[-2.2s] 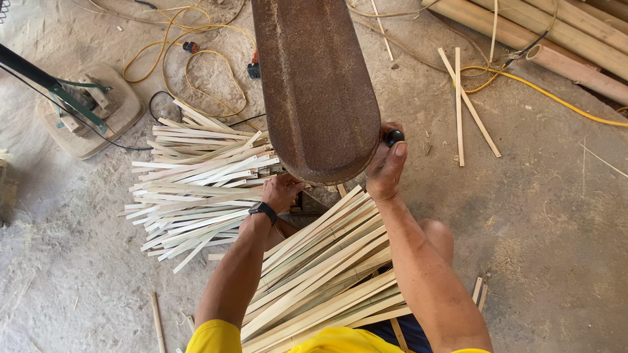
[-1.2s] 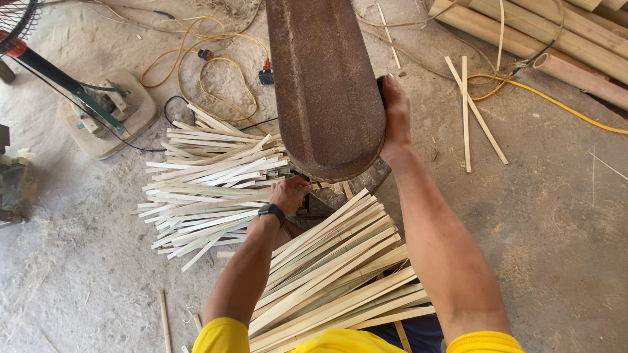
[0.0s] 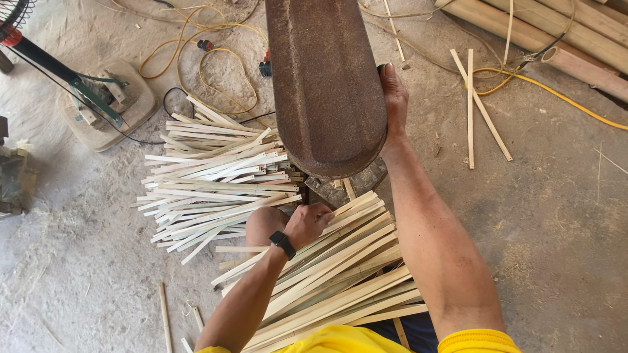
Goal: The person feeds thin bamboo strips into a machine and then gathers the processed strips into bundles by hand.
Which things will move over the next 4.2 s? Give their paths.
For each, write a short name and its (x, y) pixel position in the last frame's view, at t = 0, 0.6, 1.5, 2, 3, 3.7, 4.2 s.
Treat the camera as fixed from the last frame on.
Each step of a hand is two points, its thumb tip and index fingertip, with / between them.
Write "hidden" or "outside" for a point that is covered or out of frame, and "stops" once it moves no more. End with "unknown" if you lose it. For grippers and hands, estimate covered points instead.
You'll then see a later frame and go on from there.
drill press lever with black knob: (381, 71) (381, 71) (401, 117) (402, 139) (382, 79) stops
thin bamboo strip: (292, 238) (253, 204) (248, 206) (248, 205) (231, 172) hidden hidden
left hand: (329, 212)/(329, 213) (305, 188)/(303, 183) (305, 187)/(305, 182) (305, 187)/(305, 182) (294, 182)/(291, 173) (301, 192)/(299, 187) (303, 187)/(302, 182)
right hand: (388, 66)/(367, 79) (388, 69)/(368, 83) (408, 121)/(386, 116) (409, 142)/(392, 131) (389, 78)/(361, 88) (392, 77)/(365, 81) (392, 80)/(364, 86)

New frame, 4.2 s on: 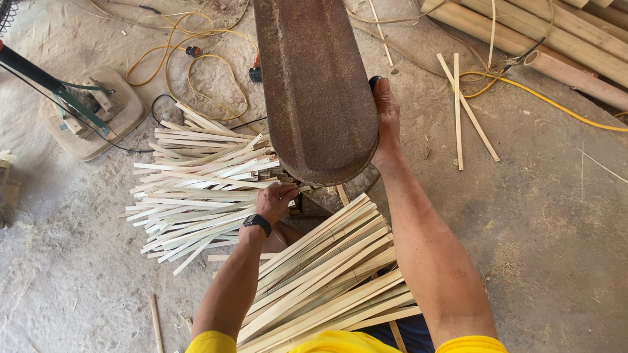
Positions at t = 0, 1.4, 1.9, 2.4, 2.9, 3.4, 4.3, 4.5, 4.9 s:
drill press lever with black knob: (376, 83) (393, 136) (394, 143) (393, 151) (373, 82) (375, 81) (377, 83) (382, 92) (386, 107)
thin bamboo strip: (237, 211) (240, 211) (240, 211) (240, 212) (221, 180) (219, 182) hidden hidden hidden
thin bamboo strip: hidden hidden hidden hidden hidden (281, 244) (241, 210) stops
left hand: (297, 191)/(295, 186) (298, 192)/(296, 187) (298, 192)/(296, 186) (298, 192)/(295, 187) (276, 187)/(276, 182) (320, 207)/(323, 204) (299, 189)/(298, 186) stops
right hand: (383, 85)/(356, 91) (399, 142)/(381, 131) (397, 150)/(382, 138) (398, 156)/(379, 143) (380, 81)/(350, 90) (381, 82)/(352, 90) (382, 85)/(354, 91) (389, 99)/(357, 99) (393, 119)/(365, 121)

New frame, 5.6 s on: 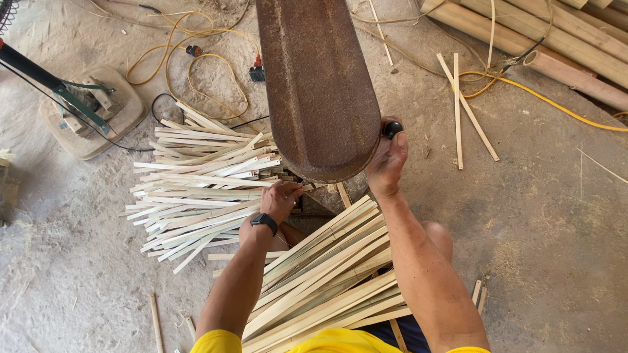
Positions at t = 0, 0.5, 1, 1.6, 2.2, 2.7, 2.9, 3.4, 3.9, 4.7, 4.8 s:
drill press lever with black knob: (392, 128) (393, 141) (378, 82) (372, 77) (372, 78) (379, 88) (387, 101) (391, 123) (391, 129) (392, 135) (392, 137)
thin bamboo strip: hidden hidden hidden (293, 246) (239, 214) (240, 209) stops
left hand: (302, 191)/(300, 186) (302, 190)/(300, 186) (302, 190)/(300, 186) (328, 223)/(327, 220) (293, 194)/(291, 189) (294, 190)/(293, 186) stops
right hand: (400, 135)/(379, 126) (401, 147)/(382, 135) (382, 85)/(361, 96) (379, 79)/(351, 90) (377, 80)/(350, 88) (387, 94)/(360, 101) (397, 107)/(367, 114) (401, 131)/(378, 120) (398, 134)/(378, 124) (397, 143)/(376, 128) (398, 143)/(376, 129)

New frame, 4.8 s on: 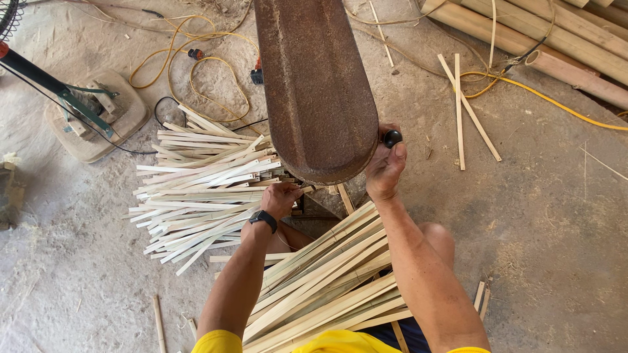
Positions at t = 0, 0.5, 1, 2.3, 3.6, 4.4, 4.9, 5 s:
drill press lever with black knob: (392, 138) (393, 147) (378, 94) (370, 76) (384, 97) (392, 131) (384, 122) (376, 109)
thin bamboo strip: hidden hidden hidden (263, 241) (240, 210) (246, 207) stops
left hand: (300, 191)/(297, 189) (301, 191)/(298, 188) (301, 192)/(298, 189) (323, 214)/(321, 207) (297, 192)/(297, 186) (302, 187)/(297, 190) stops
right hand: (398, 144)/(377, 130) (396, 153)/(381, 139) (387, 100)/(362, 117) (375, 83)/(349, 93) (388, 108)/(359, 110) (401, 134)/(379, 128) (392, 120)/(378, 117) (390, 102)/(370, 106)

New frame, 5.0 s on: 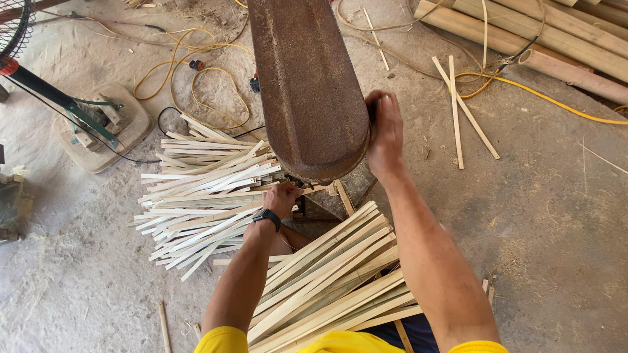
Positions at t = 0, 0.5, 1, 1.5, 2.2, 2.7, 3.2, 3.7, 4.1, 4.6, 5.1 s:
drill press lever with black knob: (372, 110) (363, 88) (364, 87) (364, 89) (377, 112) (381, 128) (387, 143) (364, 85) (362, 79) stops
thin bamboo strip: (247, 210) (224, 203) hidden hidden hidden hidden hidden hidden hidden hidden hidden
thin bamboo strip: hidden hidden (283, 242) (242, 215) (246, 212) (244, 210) (248, 209) (246, 211) (216, 203) hidden hidden
thin bamboo strip: hidden hidden hidden hidden hidden hidden hidden hidden hidden (294, 244) (244, 216)
left hand: (301, 189)/(296, 191) (297, 201)/(295, 195) (316, 211)/(321, 208) (298, 198)/(295, 192) (298, 197)/(295, 190) (302, 190)/(295, 192) (304, 190)/(295, 192) (304, 191)/(296, 194) (286, 191)/(278, 181) (327, 215)/(329, 215) (296, 195)/(295, 192)
right hand: (385, 103)/(366, 108) (376, 79)/(355, 87) (378, 81)/(357, 88) (378, 83)/(357, 89) (387, 109)/(366, 109) (389, 128)/(370, 122) (392, 144)/(377, 135) (375, 75)/(355, 85) (374, 72)/(346, 87) (374, 74)/(346, 85) (372, 76)/(346, 91)

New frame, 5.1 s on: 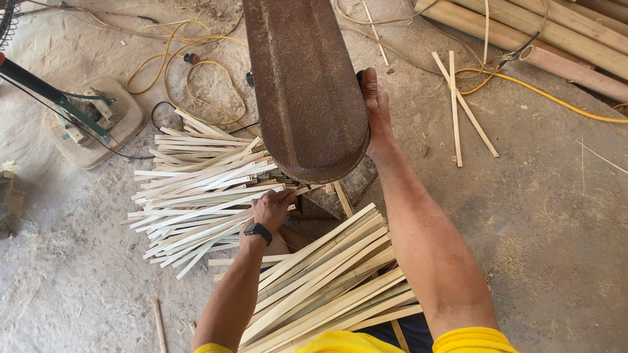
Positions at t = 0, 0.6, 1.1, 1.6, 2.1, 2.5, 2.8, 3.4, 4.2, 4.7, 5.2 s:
drill press lever with black knob: (361, 76) (369, 84) (381, 117) (382, 125) (384, 136) (385, 138) (367, 84) (366, 78) (365, 81) (367, 84) (382, 119)
thin bamboo strip: hidden hidden hidden hidden hidden hidden hidden (296, 252) (245, 215) (236, 212) (237, 211)
left hand: (294, 195)/(292, 192) (294, 192)/(293, 189) (296, 190)/(294, 186) (297, 188)/(294, 189) (298, 188)/(294, 188) (298, 189)/(295, 190) (299, 190)/(295, 190) (333, 229)/(331, 228) (291, 198)/(291, 192) (291, 192)/(293, 186) (292, 193)/(293, 186)
right hand: (371, 75)/(344, 90) (381, 84)/(351, 95) (392, 118)/(368, 113) (391, 127)/(369, 120) (390, 140)/(371, 130) (383, 138)/(368, 131) (380, 81)/(346, 88) (378, 82)/(344, 91) (378, 84)/(343, 96) (377, 87)/(342, 95) (392, 123)/(366, 119)

